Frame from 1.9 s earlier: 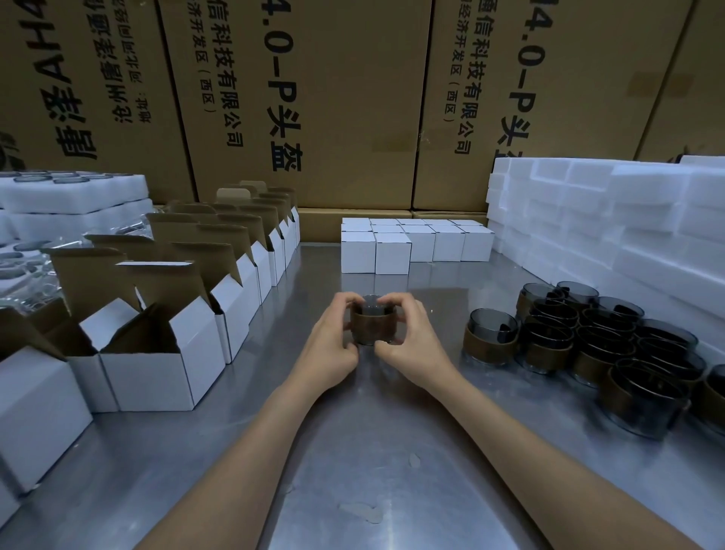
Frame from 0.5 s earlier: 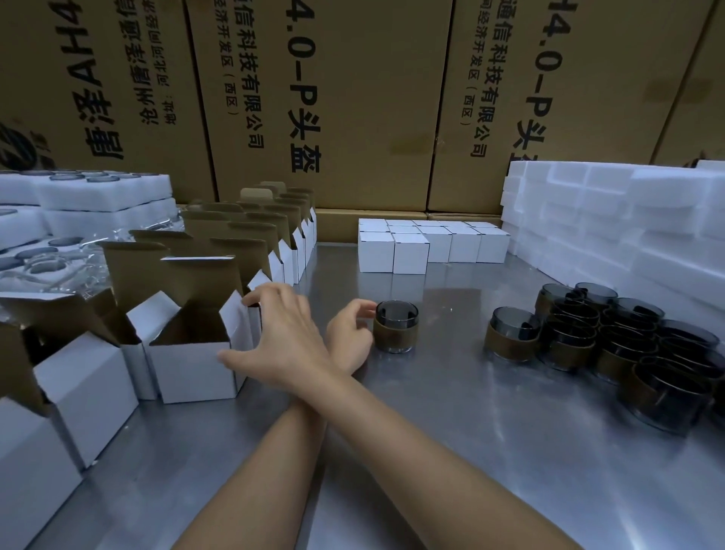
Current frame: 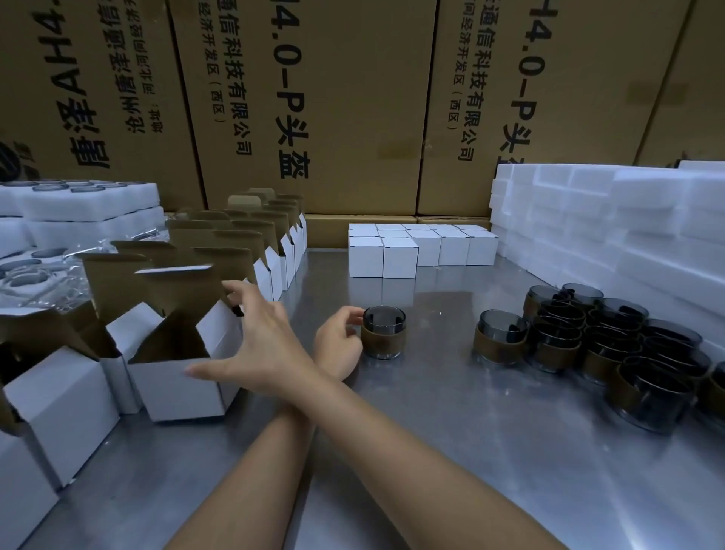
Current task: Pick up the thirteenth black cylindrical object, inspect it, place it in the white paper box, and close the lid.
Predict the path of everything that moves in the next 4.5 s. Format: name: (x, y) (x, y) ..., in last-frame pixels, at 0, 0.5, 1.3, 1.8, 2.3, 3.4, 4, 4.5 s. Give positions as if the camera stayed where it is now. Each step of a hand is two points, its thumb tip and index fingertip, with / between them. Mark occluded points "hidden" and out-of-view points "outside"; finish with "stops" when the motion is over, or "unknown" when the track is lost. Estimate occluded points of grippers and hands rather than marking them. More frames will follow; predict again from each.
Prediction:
dark glass cup with brown band: (384, 332) (384, 332) (384, 332) (384, 332) (384, 332) (384, 332) (444, 262) (384, 307)
white paper box: (187, 365) (330, 276) (342, 300) (359, 326) (368, 329) (379, 335) stops
white paper box: (237, 304) (237, 304) (234, 328) stops
right hand: (187, 360)/(228, 276) (339, 271)/(383, 233) (350, 296)/(382, 247) (368, 290)/(384, 266) (412, 296)/(402, 273) (409, 292)/(412, 273) (421, 253)/(448, 229) (356, 312)/(380, 296)

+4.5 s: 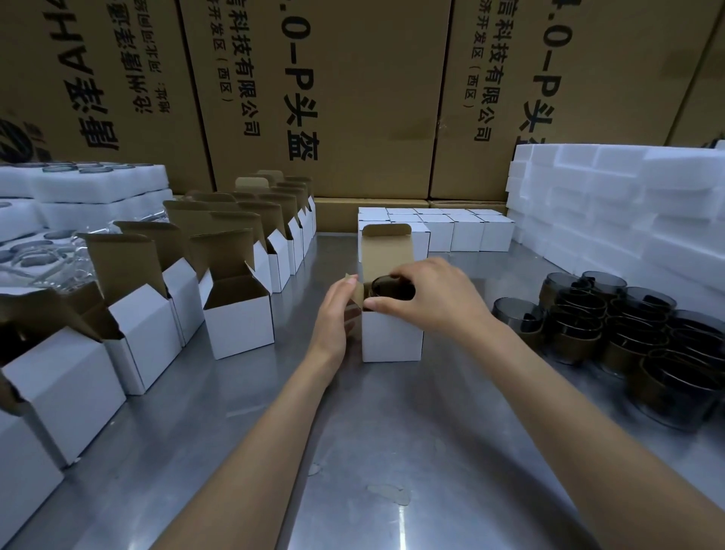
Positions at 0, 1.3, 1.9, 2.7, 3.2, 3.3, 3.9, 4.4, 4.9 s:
white paper box: (392, 325) (392, 325) (392, 326) (390, 326) (388, 327) (388, 327) (392, 324) (413, 296) (456, 254)
left hand: (352, 279)/(363, 278) (377, 289)/(379, 272) (363, 293)/(379, 288) (389, 299)/(380, 286) (378, 291)/(380, 291) (380, 302)/(381, 289) (373, 273)/(369, 282) (377, 258)/(368, 266) (370, 253)/(349, 242)
right hand: (363, 297)/(388, 281) (402, 292)/(405, 271) (416, 287)/(403, 283) (397, 297)/(402, 282) (402, 290)/(398, 286) (400, 300)/(398, 285) (418, 295)/(412, 283) (410, 273)/(424, 258) (462, 235)/(483, 247)

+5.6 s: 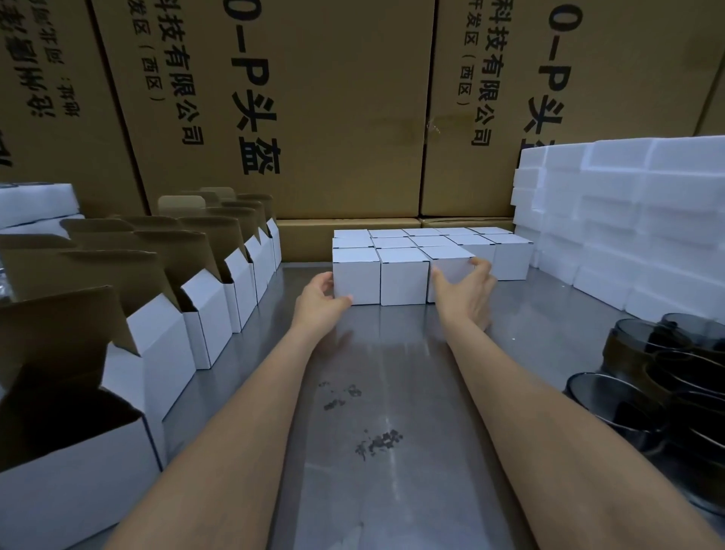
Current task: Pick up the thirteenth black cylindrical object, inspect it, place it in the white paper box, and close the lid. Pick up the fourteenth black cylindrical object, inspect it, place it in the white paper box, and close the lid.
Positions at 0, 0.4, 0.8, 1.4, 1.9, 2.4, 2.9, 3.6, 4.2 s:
dark glass cup with brown band: (637, 348) (637, 348) (637, 348) (639, 351) (497, 354) (362, 408) (373, 397) (379, 407) (396, 396)
left hand: (350, 296)/(335, 273) (350, 297)/(330, 271) (340, 320)/(343, 301) (342, 385)/(357, 376) (352, 402)/(365, 398) (407, 463)/(372, 390) (382, 450)/(350, 371) (384, 461)/(356, 382) (397, 447)/(370, 354)
right hand: (437, 265)/(470, 263) (437, 269)/(469, 273) (437, 296)/(439, 286) (588, 301)/(613, 312) (477, 316)/(480, 334) (396, 384)/(359, 347) (379, 450)/(395, 371) (362, 466)/(401, 376) (415, 366)/(399, 373)

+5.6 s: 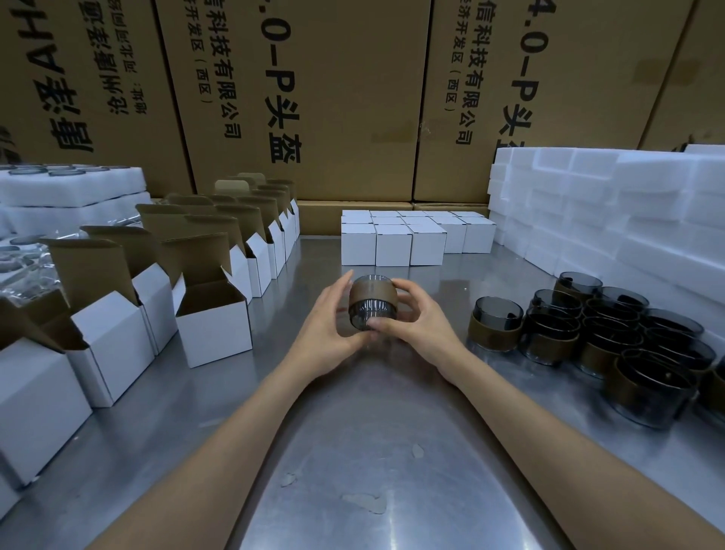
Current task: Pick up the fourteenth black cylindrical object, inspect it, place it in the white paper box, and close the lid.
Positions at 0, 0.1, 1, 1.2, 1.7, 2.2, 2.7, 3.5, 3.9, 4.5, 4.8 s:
white paper box: (213, 319) (213, 319) (213, 319) (213, 319) (213, 319) (213, 319) (213, 319) (213, 319) (211, 317) (327, 303) (330, 304)
dark glass cup with brown band: (373, 303) (373, 304) (367, 309) (362, 300) (369, 317) (371, 313) (368, 309) (365, 334) (363, 338) (387, 341) (387, 341)
left hand: (378, 332)/(355, 271) (381, 330)/(361, 270) (380, 332)/(362, 287) (375, 324)/(353, 282) (380, 328)/(366, 288) (377, 327)/(355, 277) (370, 331)/(357, 281) (336, 338)/(361, 312) (282, 320)/(249, 276) (350, 305)/(353, 279) (329, 273)/(283, 264)
right hand: (367, 322)/(382, 282) (367, 320)/(382, 279) (366, 323)/(381, 275) (371, 328)/(375, 289) (374, 316)/(383, 280) (379, 320)/(384, 284) (374, 334)/(379, 288) (411, 336)/(380, 323) (409, 322)/(383, 322) (404, 294)/(397, 293) (390, 281)/(391, 278)

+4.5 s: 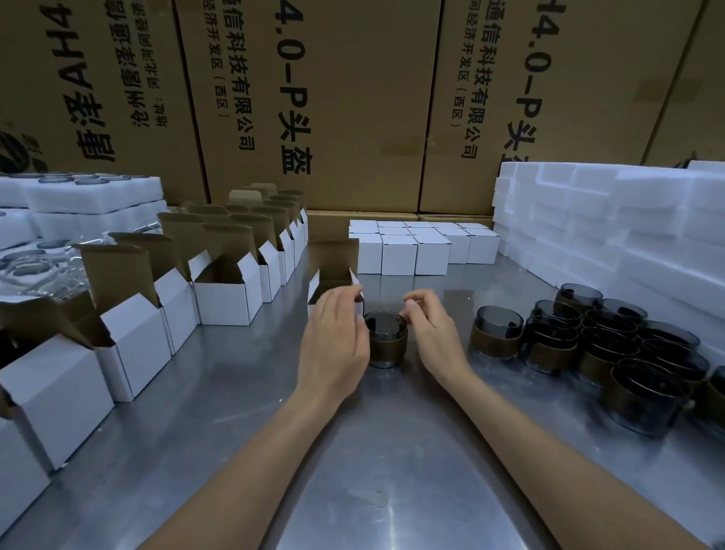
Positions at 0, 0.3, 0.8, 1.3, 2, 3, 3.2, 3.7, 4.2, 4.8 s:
white paper box: (335, 308) (338, 310) (377, 314) (378, 318) (384, 322) (389, 321) (388, 319) (392, 326) stops
dark glass cup with brown band: (384, 340) (384, 340) (384, 340) (384, 340) (384, 340) (384, 340) (392, 365) (395, 276) (394, 309) hidden
left hand: (357, 311)/(360, 286) (337, 281)/(293, 271) (361, 281)/(348, 278) (338, 288)/(345, 280) (380, 307)/(358, 273) (383, 303)/(364, 271) (385, 302)/(363, 272) (388, 309)/(367, 273) (360, 276)/(360, 267) (378, 301)/(378, 277)
right hand: (408, 301)/(402, 301) (395, 289)/(397, 286) (403, 280)/(389, 286) (405, 285)/(390, 298) (404, 285)/(401, 294) (373, 319)/(396, 319) (380, 380)/(383, 370) (393, 272)/(388, 263) (436, 251)/(413, 247) (408, 302)/(409, 279)

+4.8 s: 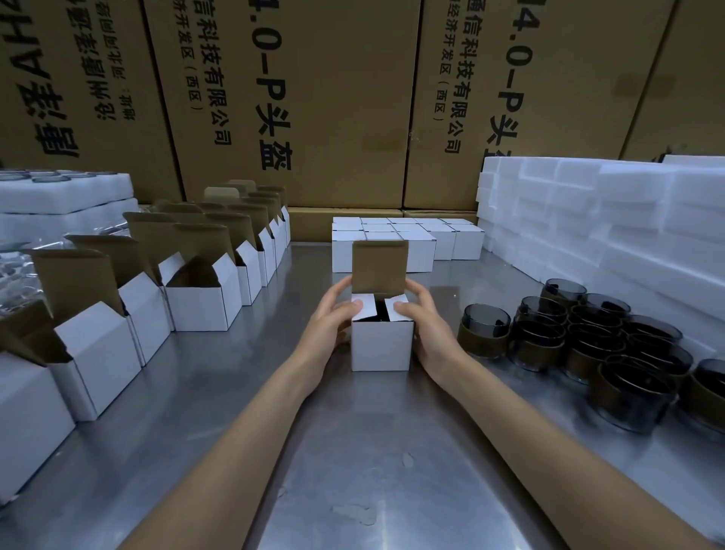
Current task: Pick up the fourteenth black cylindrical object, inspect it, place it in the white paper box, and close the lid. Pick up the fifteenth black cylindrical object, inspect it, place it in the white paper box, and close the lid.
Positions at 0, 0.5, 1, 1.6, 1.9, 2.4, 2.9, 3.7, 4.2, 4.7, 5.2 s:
white paper box: (381, 331) (379, 332) (379, 333) (379, 330) (377, 320) (434, 283) (461, 259) (447, 251) stops
dark glass cup with brown band: (564, 294) (564, 294) (564, 294) (564, 294) (564, 294) (564, 294) hidden hidden hidden (543, 308) (396, 313)
left hand: (363, 302)/(362, 278) (358, 301)/(368, 299) (378, 302)/(367, 290) (363, 304)/(364, 283) (340, 283)/(362, 285) (343, 275)/(342, 271) (346, 268)/(341, 252) (345, 268)/(346, 252) (341, 273)/(341, 258) (345, 322)/(361, 320) (355, 333)/(343, 308)
right hand: (393, 303)/(394, 278) (390, 294)/(388, 298) (392, 300)/(390, 291) (387, 305)/(390, 287) (385, 288)/(382, 289) (422, 269)/(438, 258) (446, 242)/(468, 244) (456, 249)/(458, 245) (502, 258)/(507, 262) (527, 285)/(530, 292) (380, 291)/(382, 295)

